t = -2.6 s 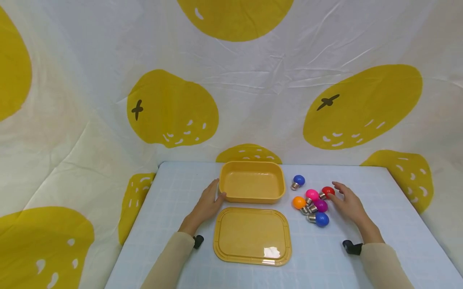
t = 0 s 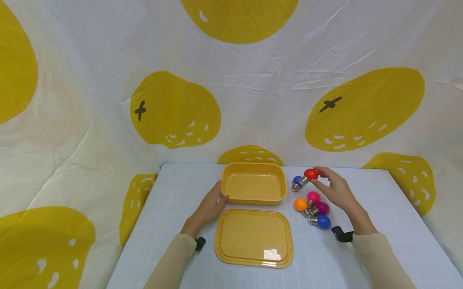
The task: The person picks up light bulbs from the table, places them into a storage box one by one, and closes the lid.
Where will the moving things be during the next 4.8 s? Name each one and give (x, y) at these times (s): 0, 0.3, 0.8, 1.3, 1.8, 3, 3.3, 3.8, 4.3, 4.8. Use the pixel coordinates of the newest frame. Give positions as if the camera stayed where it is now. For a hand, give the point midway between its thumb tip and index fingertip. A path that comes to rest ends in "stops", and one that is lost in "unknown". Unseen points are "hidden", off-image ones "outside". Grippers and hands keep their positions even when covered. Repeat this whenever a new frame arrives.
red light bulb: (310, 175) (300, 171) (278, 169) (261, 170) (254, 170) (254, 177) stops
right hand: (313, 175) (303, 171) (280, 170) (262, 169) (254, 169) (260, 167) (272, 167) (297, 176) (318, 191) (325, 205)

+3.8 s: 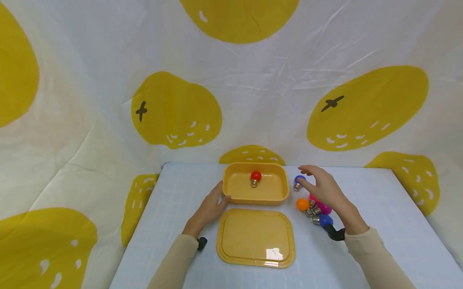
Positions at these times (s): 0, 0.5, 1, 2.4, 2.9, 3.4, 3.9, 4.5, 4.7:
purple light bulb: (325, 209) (325, 209) (325, 209) (324, 208) (325, 208) (327, 204) (316, 192) (295, 176) (287, 170)
right hand: (299, 176) (320, 192) (327, 205) (329, 208) (330, 208) (330, 204) (320, 191) (298, 175) (289, 171)

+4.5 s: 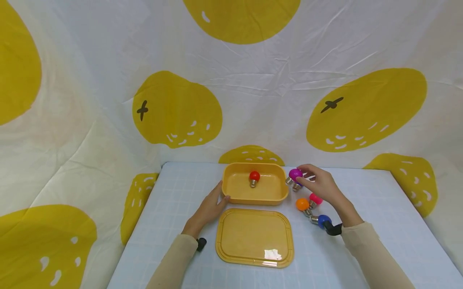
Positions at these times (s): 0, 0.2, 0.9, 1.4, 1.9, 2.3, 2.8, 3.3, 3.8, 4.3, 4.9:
purple light bulb: (294, 176) (287, 170) (258, 163) (250, 165) (241, 175) stops
right hand: (297, 175) (288, 171) (259, 162) (251, 163) (253, 161) (267, 161) (294, 173) (308, 184) (318, 192) (317, 198) (317, 200)

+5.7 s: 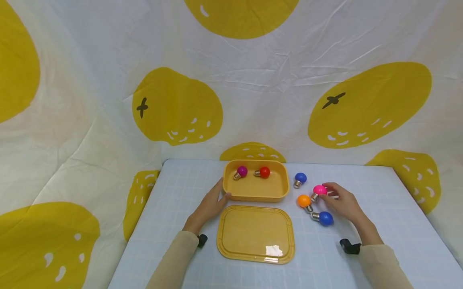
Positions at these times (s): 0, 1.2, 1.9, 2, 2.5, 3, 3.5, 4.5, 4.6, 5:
pink light bulb: (319, 191) (301, 176) (277, 164) (274, 163) (263, 163) (256, 164) (254, 163) (253, 173) stops
right hand: (322, 192) (303, 176) (278, 164) (275, 162) (263, 162) (256, 163) (254, 163) (270, 161) (274, 162) (293, 174)

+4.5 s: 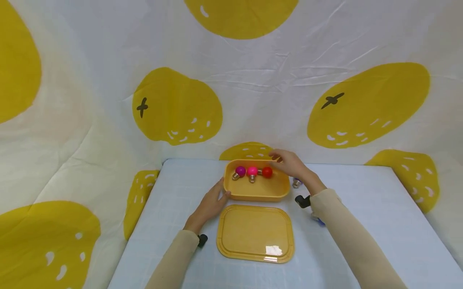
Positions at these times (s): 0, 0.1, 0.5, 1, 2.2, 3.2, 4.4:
blue light bulb: (320, 222) (320, 222) (320, 222) (320, 222) (324, 217) (324, 216) (307, 193)
right hand: (269, 161) (273, 162) (292, 174) (317, 196) (324, 215) (325, 217) (308, 193)

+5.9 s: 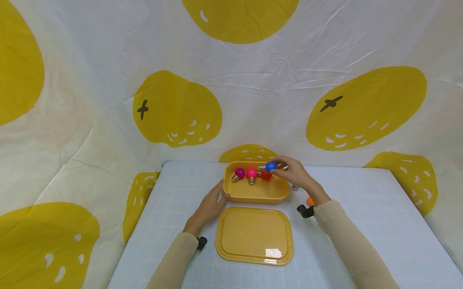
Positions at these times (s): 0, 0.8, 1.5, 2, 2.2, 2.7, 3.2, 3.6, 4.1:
blue light bulb: (270, 167) (260, 168) (268, 193) stops
right hand: (270, 167) (260, 168) (266, 169) (284, 173) (290, 176) (304, 186) (312, 194) (317, 197) (316, 201)

